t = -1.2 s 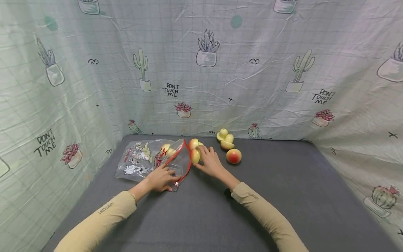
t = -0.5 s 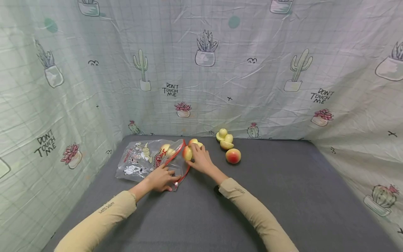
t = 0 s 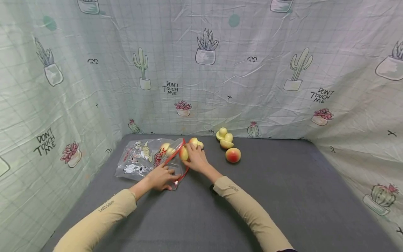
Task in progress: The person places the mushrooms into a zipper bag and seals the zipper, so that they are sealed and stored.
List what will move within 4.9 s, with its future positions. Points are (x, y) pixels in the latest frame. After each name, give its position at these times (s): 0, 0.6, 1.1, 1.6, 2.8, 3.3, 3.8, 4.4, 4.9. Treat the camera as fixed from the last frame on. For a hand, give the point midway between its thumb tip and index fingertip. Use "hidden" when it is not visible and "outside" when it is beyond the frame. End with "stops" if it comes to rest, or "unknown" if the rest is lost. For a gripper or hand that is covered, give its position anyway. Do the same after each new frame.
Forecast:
yellow toy mushroom with red cap: (185, 154) (183, 156) (186, 157) (183, 157) (181, 155) (180, 155) (178, 154) (175, 153) (172, 152)
right hand: (182, 154) (181, 155) (188, 161) (187, 163) (185, 164) (183, 163) (181, 163) (180, 163) (177, 161)

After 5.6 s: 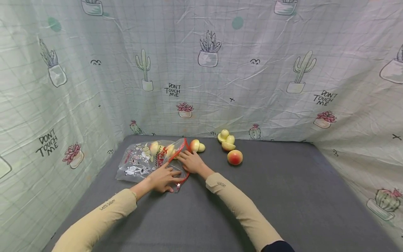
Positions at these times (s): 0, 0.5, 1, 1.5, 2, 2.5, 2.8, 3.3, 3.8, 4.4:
right hand: (177, 162) (179, 162) (187, 160) (195, 161) (208, 161) (223, 156) (230, 154) (231, 150) (230, 153) (229, 158)

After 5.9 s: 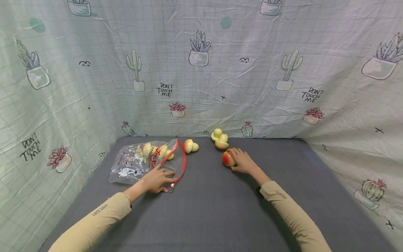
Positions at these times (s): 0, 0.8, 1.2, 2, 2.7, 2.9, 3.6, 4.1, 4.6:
yellow toy mushroom with red cap: (229, 159) (225, 160) (221, 159) (210, 158) (198, 156) (193, 157) (185, 158) (179, 159) (179, 160)
right hand: (227, 160) (224, 161) (220, 160) (207, 159) (196, 157) (191, 157) (182, 158) (177, 160) (176, 161)

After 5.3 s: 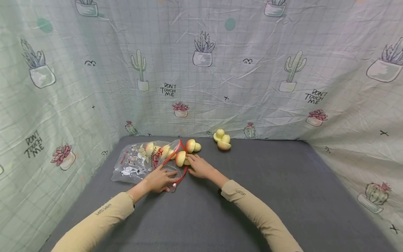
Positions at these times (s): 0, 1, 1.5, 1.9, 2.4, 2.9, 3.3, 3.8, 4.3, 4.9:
yellow toy mushroom with red cap: (182, 159) (179, 157) (179, 156) (178, 156) (177, 156) (175, 155) (173, 153) (170, 152) (169, 152) (167, 152)
right hand: (185, 164) (182, 166) (185, 167) (185, 166) (182, 164) (181, 163) (178, 163) (177, 162) stops

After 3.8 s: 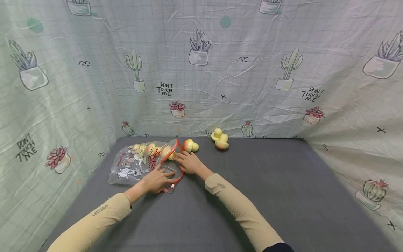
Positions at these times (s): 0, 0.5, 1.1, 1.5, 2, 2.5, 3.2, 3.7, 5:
right hand: (174, 163) (172, 163) (171, 164) (170, 165) (170, 165) (173, 164) (179, 164) (187, 164) (216, 150)

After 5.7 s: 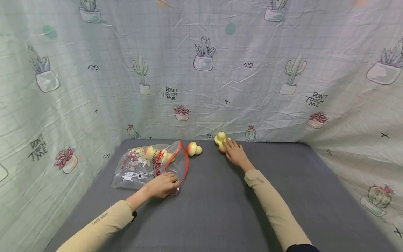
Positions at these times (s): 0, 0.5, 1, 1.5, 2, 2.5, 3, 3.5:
left hand: (175, 190) (178, 192) (180, 194) stops

